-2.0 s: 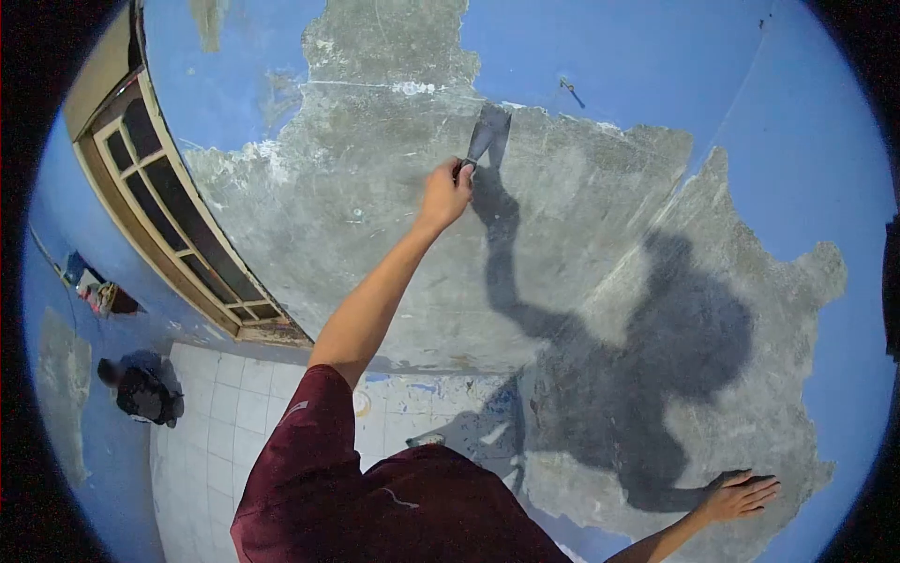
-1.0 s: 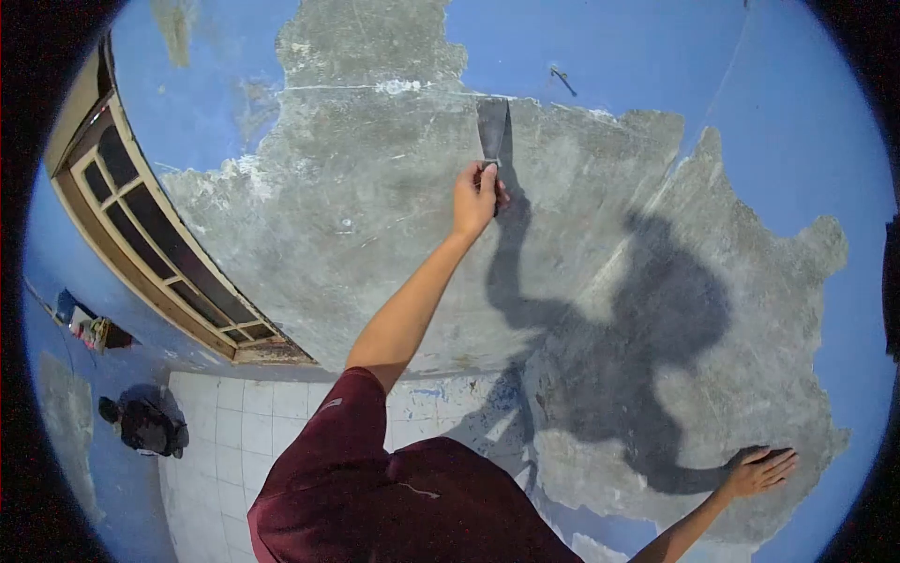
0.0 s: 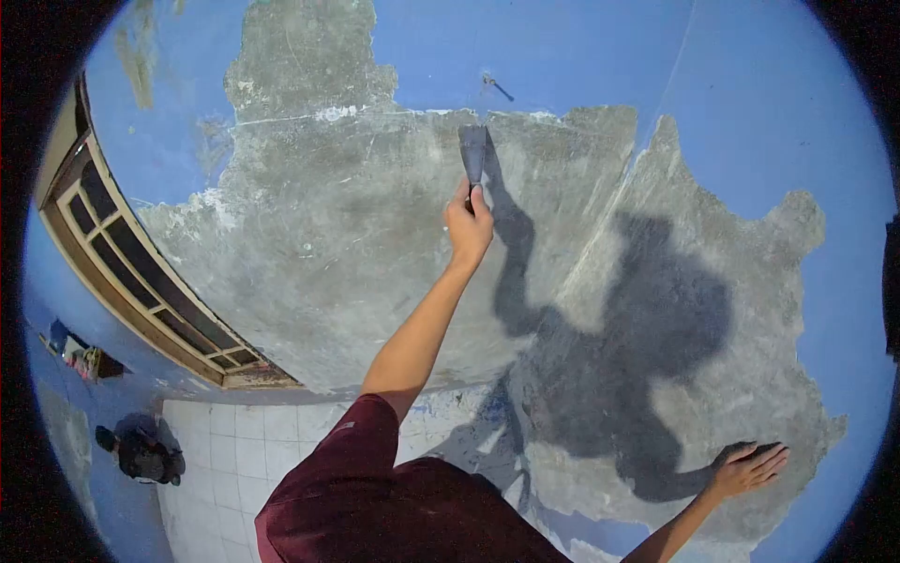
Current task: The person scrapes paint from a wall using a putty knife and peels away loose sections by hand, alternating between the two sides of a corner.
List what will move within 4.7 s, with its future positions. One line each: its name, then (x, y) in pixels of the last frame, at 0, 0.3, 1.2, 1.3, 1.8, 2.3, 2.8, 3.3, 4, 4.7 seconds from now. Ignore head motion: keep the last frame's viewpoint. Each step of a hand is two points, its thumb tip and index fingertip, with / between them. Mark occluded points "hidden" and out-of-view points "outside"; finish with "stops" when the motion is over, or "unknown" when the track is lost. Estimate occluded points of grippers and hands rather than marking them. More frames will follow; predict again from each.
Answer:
metal putty knife with black handle: (474, 176) (490, 164) (490, 168) (494, 168) (462, 245) (478, 175) (449, 316) (434, 400) (438, 412) (435, 412)
left hand: (477, 186)/(474, 176) (499, 176)/(490, 170) (492, 177)/(495, 191) (494, 177)/(500, 190) (457, 248)/(460, 258) (474, 194)/(469, 198) (446, 325)/(443, 332) (426, 405)/(432, 418) (432, 413)/(436, 429) (427, 412)/(431, 433)
right hand: (760, 443)/(782, 442) (759, 444)/(781, 444) (758, 445)/(778, 444) (759, 446)/(778, 444) (758, 446)/(778, 445) (759, 443)/(780, 443) (755, 447)/(776, 446) (734, 441)/(755, 439) (699, 415)/(725, 415) (670, 418)/(706, 406)

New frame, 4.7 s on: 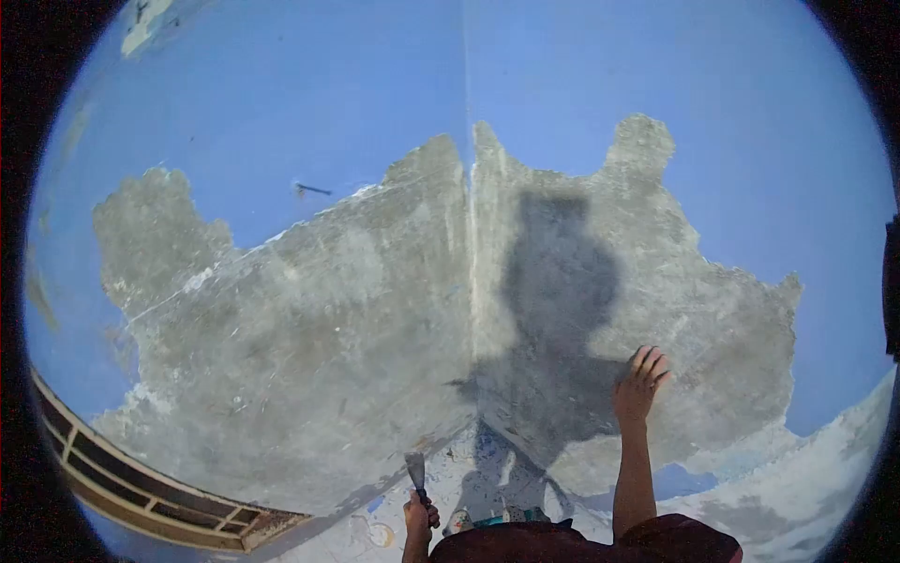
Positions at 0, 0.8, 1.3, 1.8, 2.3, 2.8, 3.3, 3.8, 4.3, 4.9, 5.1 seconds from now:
metal putty knife with black handle: (419, 484) (434, 481) (439, 481) (445, 480) (429, 476) (345, 280) (368, 206) (369, 200) (365, 214) (377, 216) (383, 192)
left hand: (412, 488)/(427, 503) (430, 485)/(441, 503) (435, 483)/(448, 500) (441, 481)/(453, 499) (426, 482)/(439, 493) (340, 313)/(338, 289) (362, 229)/(361, 223) (364, 218)/(361, 219) (358, 245)/(361, 220) (369, 252)/(377, 225) (372, 232)/(379, 201)
right hand: (625, 374)/(649, 348) (704, 291)/(731, 268) (693, 283)/(708, 257) (694, 289)/(701, 261) (683, 275)/(707, 247) (667, 267)/(685, 238) (663, 270)/(679, 246) stops

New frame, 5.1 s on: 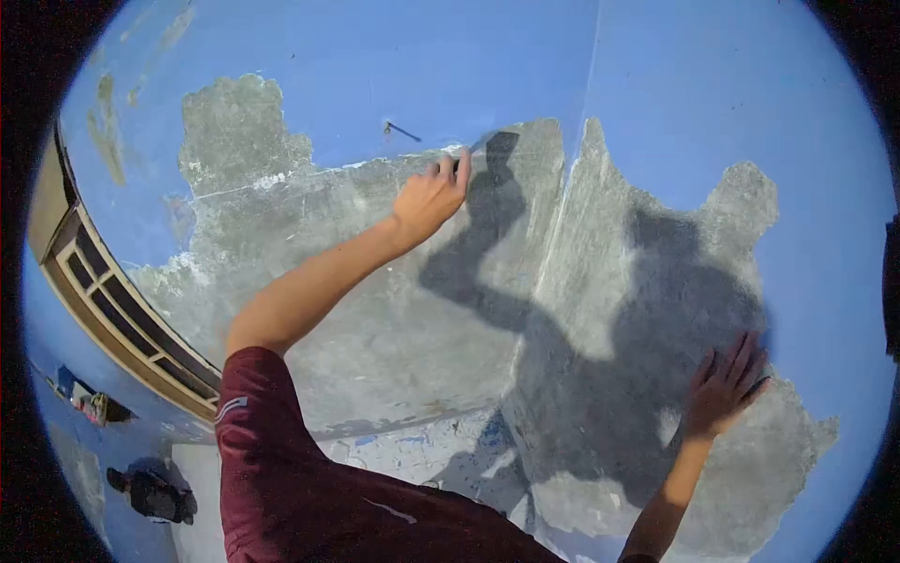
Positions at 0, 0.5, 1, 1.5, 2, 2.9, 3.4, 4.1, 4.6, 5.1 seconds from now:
metal putty knife with black handle: (467, 155) (468, 157) (476, 153) (500, 143) (504, 140) (511, 130) (536, 129) (544, 132) (549, 131) (545, 149)
left hand: (444, 190)/(460, 162) (437, 190)/(457, 158) (444, 183)/(465, 155) (469, 168)/(489, 142) (478, 157)/(496, 134) (481, 150)/(506, 126) (509, 145)/(529, 128) (522, 146)/(541, 130) (526, 143)/(537, 128) (531, 184)/(535, 148)

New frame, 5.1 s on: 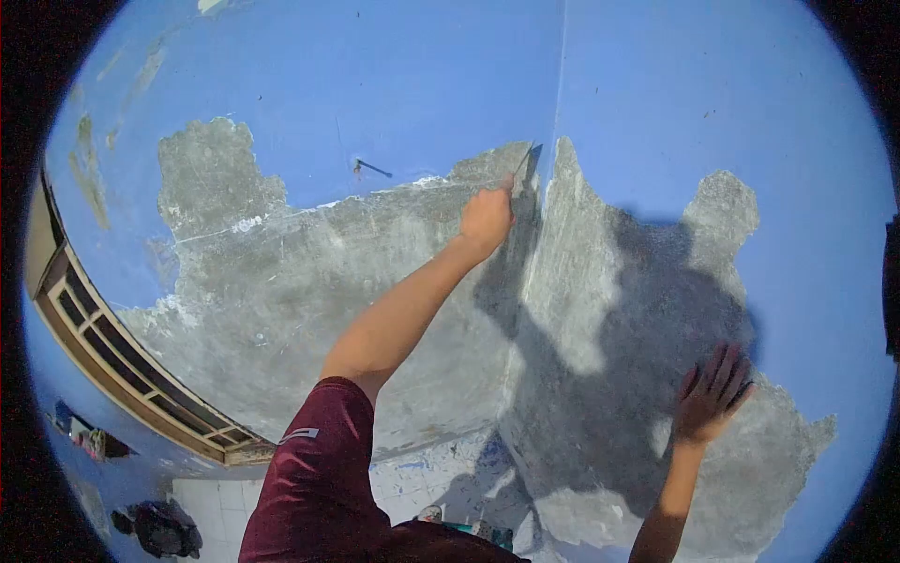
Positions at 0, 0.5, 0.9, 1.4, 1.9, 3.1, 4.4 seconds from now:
metal putty knife with black handle: (516, 175) (522, 200) (481, 305) (353, 535) (337, 481) (521, 196) (506, 176)
left hand: (505, 212)/(507, 175) (507, 233)/(514, 199) (476, 320)/(475, 311) (352, 536)/(353, 550) (344, 488)/(343, 495) (515, 204)/(519, 195) (498, 184)/(507, 176)
right hand: (700, 367)/(724, 342) (699, 366)/(722, 342) (699, 367)/(722, 343) (682, 363)/(700, 336) (516, 298)/(515, 269) (639, 226)/(655, 190) (590, 240)/(591, 205)

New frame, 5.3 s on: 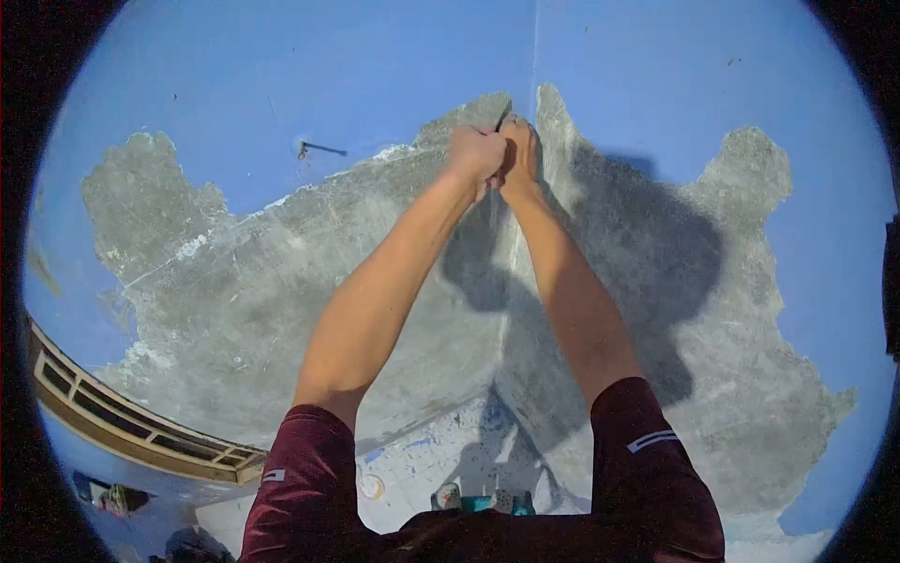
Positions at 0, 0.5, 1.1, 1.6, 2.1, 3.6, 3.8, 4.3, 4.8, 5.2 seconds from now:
metal putty knife with black handle: (501, 127) (516, 119) (506, 121) (511, 126) (511, 126) (507, 133) (512, 132) (510, 143) (518, 146) (522, 151)
left hand: (499, 138)/(511, 136) (512, 122)/(518, 137) (504, 142)/(513, 148) (514, 135)/(520, 145) (513, 136)/(521, 149) (516, 157)/(504, 160) (514, 150)/(507, 151) (510, 174)/(505, 171) (526, 191)/(518, 187) (523, 185)/(520, 182)
right hand: (494, 134)/(501, 131) (501, 133)/(513, 124) (497, 137)/(502, 136) (502, 136)/(507, 141) (503, 145)/(514, 137) (506, 148)/(508, 153) (506, 144)/(511, 148) (509, 156)/(514, 161) (512, 171)/(517, 173) (514, 163)/(518, 167)

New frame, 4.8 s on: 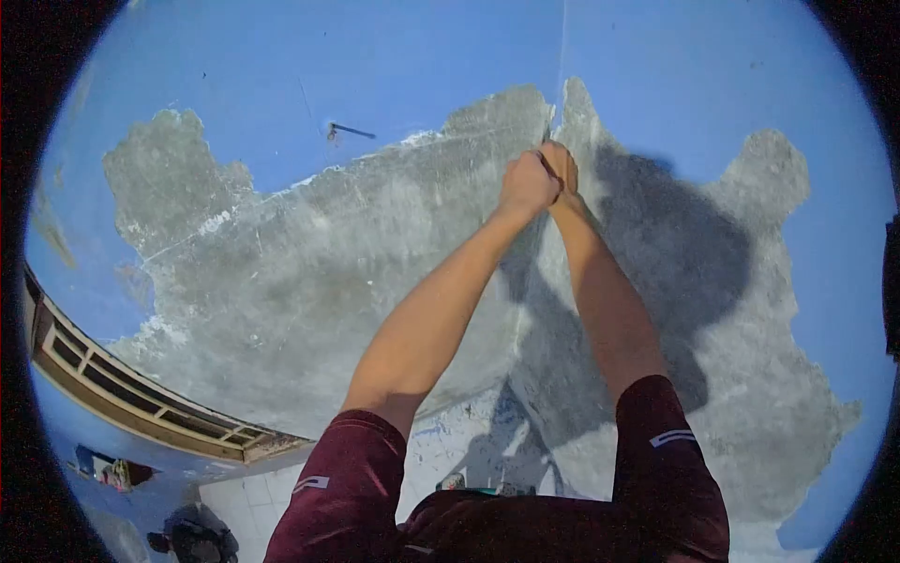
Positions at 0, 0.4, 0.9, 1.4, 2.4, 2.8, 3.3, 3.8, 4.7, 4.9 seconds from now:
metal putty knife with black handle: (544, 138) (547, 143) (544, 118) (547, 111) (540, 109) (543, 97) (540, 94) (521, 103) (533, 102) (537, 106)
left hand: (551, 181)/(542, 178) (548, 176)/(545, 173) (544, 143)/(534, 144) (559, 137)/(546, 136) (548, 140)/(535, 138) (546, 125)/(533, 129) (543, 121)/(528, 130) (523, 115)/(509, 121) (534, 114)/(514, 122) (542, 123)/(519, 128)
right hand: (537, 162)/(542, 164) (540, 154)/(543, 159) (532, 135)/(538, 141) (538, 125)/(547, 131) (537, 124)/(543, 129) (527, 118)/(537, 121) (520, 112)/(532, 113) (536, 102)/(531, 113) (518, 112)/(533, 111) (526, 115)/(539, 115)

